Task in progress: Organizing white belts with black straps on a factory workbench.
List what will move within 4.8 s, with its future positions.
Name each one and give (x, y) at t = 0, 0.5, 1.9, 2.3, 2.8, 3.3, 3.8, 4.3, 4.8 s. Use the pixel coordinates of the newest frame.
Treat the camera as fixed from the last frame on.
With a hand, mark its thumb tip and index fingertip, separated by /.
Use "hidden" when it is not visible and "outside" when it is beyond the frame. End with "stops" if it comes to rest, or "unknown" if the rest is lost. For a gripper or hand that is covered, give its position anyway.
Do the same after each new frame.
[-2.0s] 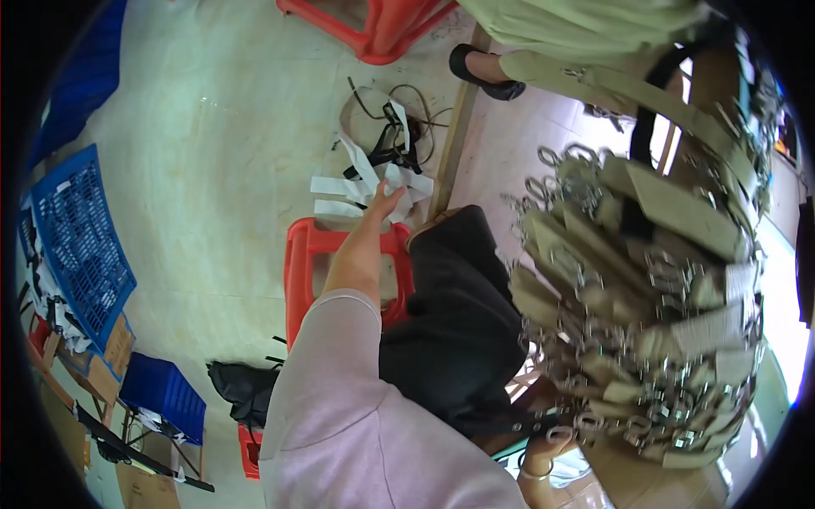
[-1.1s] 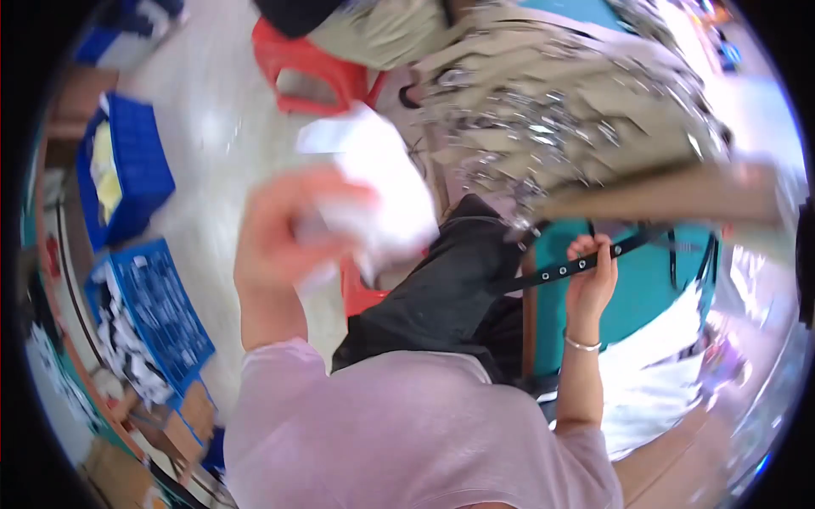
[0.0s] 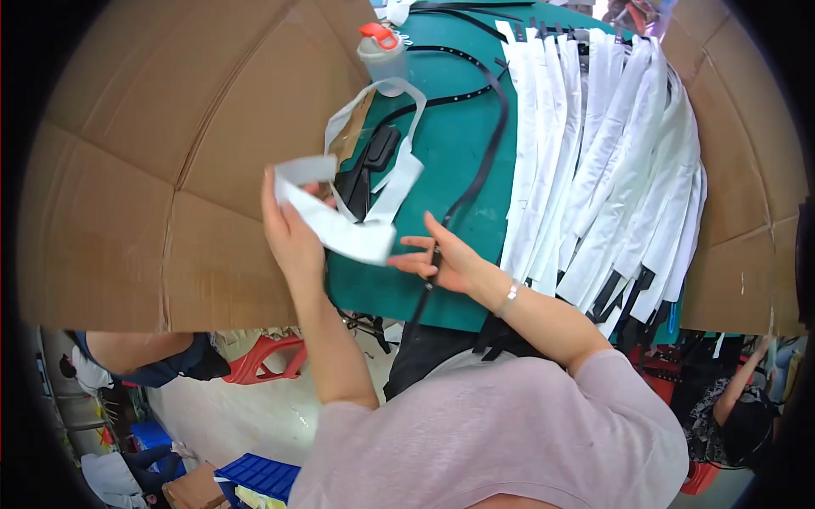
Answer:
black belt with eyelets: (490, 153) (435, 145) (585, 170) (522, 165) (525, 176) (522, 177) (565, 177) (562, 184) (534, 181)
white belt sleeve: (334, 229) (380, 263) (469, 343) (474, 332) (471, 344) (473, 334) (477, 338) (478, 340) (483, 310)
white belt sleeve: (388, 87) (349, 96) stops
left hand: (289, 202)/(275, 170) (397, 269)/(378, 254) (489, 290)/(491, 281) (492, 297)/(478, 269) (487, 306)/(492, 302) (484, 305)/(477, 276) (497, 309)/(479, 275) (498, 304)/(481, 273) (494, 264)/(476, 254)
right hand: (424, 215)/(402, 237) (429, 232)/(427, 230) (558, 254)/(545, 247) (498, 291)/(504, 290) (493, 304)/(501, 301) (502, 282)/(509, 301) (572, 245)/(542, 261) (569, 242)/(528, 251) (518, 261)/(493, 255)

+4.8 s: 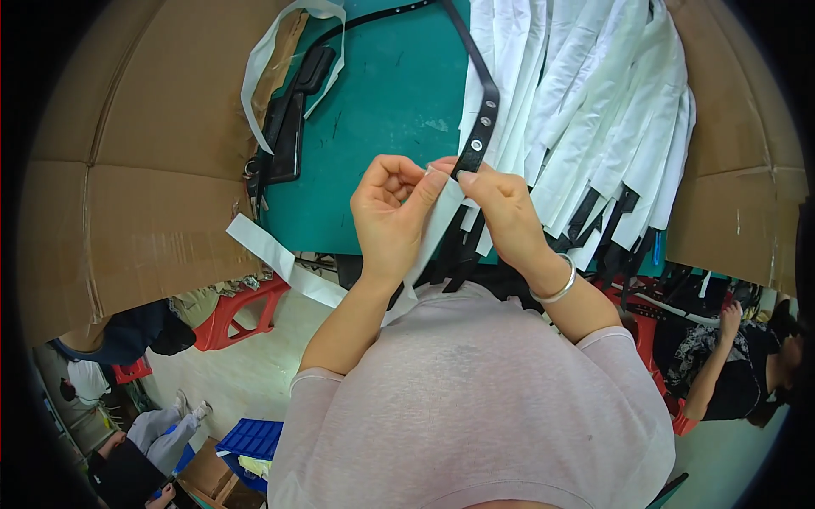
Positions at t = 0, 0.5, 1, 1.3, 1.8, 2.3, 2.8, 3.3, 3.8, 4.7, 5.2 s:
black belt with eyelets: (484, 76) (466, 89) (479, 35) (398, 120) (305, 139) (346, 132) (336, 87) (381, 83) (410, 65) outside hidden
white belt sleeve: (430, 235) (425, 238) (409, 204) (315, 263) (305, 272) (341, 241) (344, 229) (348, 235) (363, 214) (371, 179) (518, 70)
left hand: (438, 177)/(415, 167) (423, 180)/(401, 165) (406, 178)/(442, 204) (305, 284)/(319, 305) (262, 289)/(319, 284) (303, 254)/(347, 263) (291, 242)/(352, 244) (319, 234)/(355, 247) (340, 159)/(410, 171) (318, 69)/(351, 29) (469, 141)/(462, 115)
right hand: (469, 172)/(439, 168) (453, 181)/(438, 180) (465, 94)/(443, 82) (419, 0)/(358, 31) (266, 171)/(258, 170) (355, 75)/(320, 89) (300, 72)/(281, 45) outside/(388, 4) outside (367, 81)/(355, 87) unknown

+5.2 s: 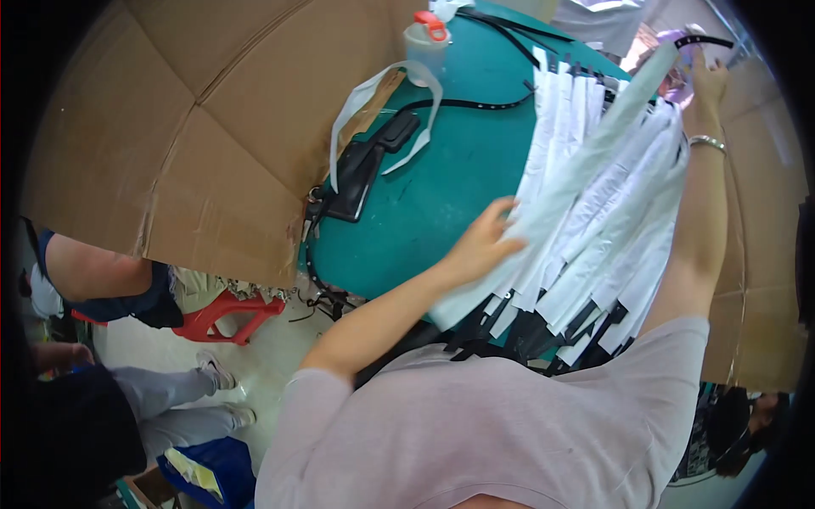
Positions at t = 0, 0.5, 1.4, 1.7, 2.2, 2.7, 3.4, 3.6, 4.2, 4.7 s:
black belt with eyelets: (694, 41) (655, 91) (516, 232) stops
white belt sleeve: (560, 191) (543, 159) stops
white belt sleeve: (376, 76) (375, 82) (294, 432) (361, 354) (458, 319) (463, 312) (461, 319) (452, 318) (464, 318) (465, 326)
black belt with eyelets: (446, 103) (446, 103) (429, 114) (567, 134) (497, 188) (489, 199) (489, 211) (479, 207) (481, 211) (514, 207)
left hand: (519, 246)/(518, 223) (338, 177)/(346, 161) unknown
right hand: (698, 60)/(697, 62) (371, 196)/(364, 190) (320, 264)/(327, 258) (533, 225)/(525, 211) (468, 292)/(471, 295) (448, 314)/(456, 311) (455, 313)/(457, 310) (449, 314)/(456, 311) (447, 317)/(455, 308) (543, 229)/(504, 264)

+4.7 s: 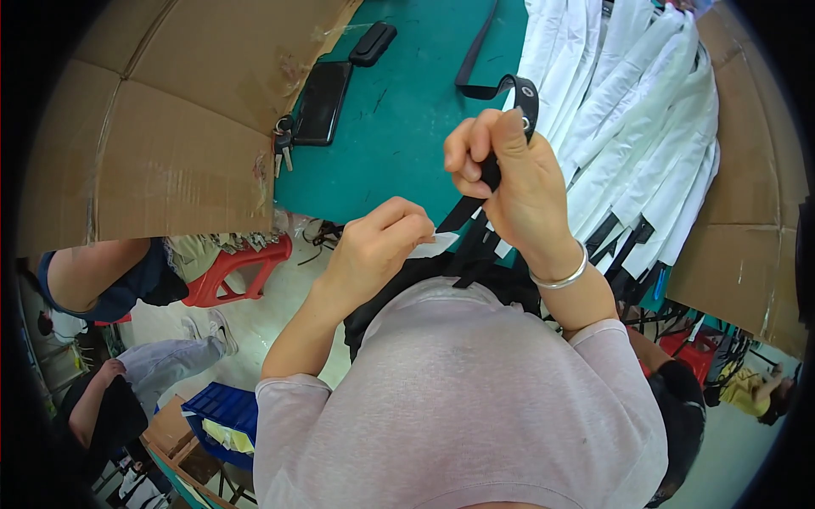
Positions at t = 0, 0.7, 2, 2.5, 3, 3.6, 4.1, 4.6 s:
white belt sleeve: (430, 246) (405, 223) (384, 216) (304, 95) (280, 163) (276, 158) (282, 170) (343, 215)
black belt with eyelets: (490, 92) (483, 121) (495, 64) (520, 70) outside outside outside (448, 7)
left hand: (417, 233)/(419, 230) (416, 181)/(404, 171) (409, 155)/(444, 196) outside (262, 62)/(356, 90) (252, 33)/(364, 65) (201, 23)/(412, 38) (318, 166)/(420, 156)
right hand: (521, 103)/(478, 159) (430, 170)/(402, 162) (505, 28)/(469, 30) unknown

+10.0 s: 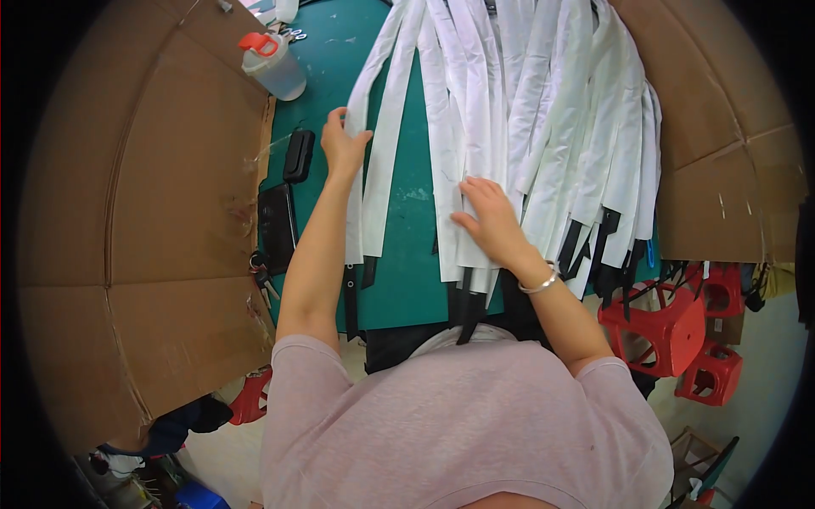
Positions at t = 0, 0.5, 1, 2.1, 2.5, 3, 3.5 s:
white belt sleeve: (388, 134) (378, 100) (370, 109) (369, 114) hidden hidden hidden
white belt sleeve: (355, 127) (368, 106) (356, 114) (340, 151) stops
black belt with eyelets: (350, 299) hidden hidden (302, 307) stops
black belt in white sleeve: (442, 159) (442, 159) (373, 219) (387, 183) (387, 183) hidden hidden
black belt in white sleeve: (478, 127) (478, 127) (478, 127) (400, 170) (368, 117) (344, 129) hidden
black belt in white sleeve: hidden hidden hidden (473, 116) (419, 165) (384, 137) (376, 121)
black belt in white sleeve: hidden hidden (451, 151) (451, 151) (444, 138) (437, 125) (408, 104)
white belt sleeve: hidden hidden hidden hidden (464, 97) (464, 97) (454, 74)
left hand: (363, 134)/(343, 111) (382, 169)/(372, 156) (357, 145)/(348, 128) (399, 158)/(368, 130) (392, 162)/(365, 134) (413, 158)/(425, 145) (420, 157)/(419, 137)
right hand: (455, 215)/(461, 189) (447, 229)/(462, 207) (488, 197)/(503, 165) (454, 150)/(470, 127) (408, 150)/(410, 142) (414, 186)/(427, 163) (468, 115)/(475, 107)

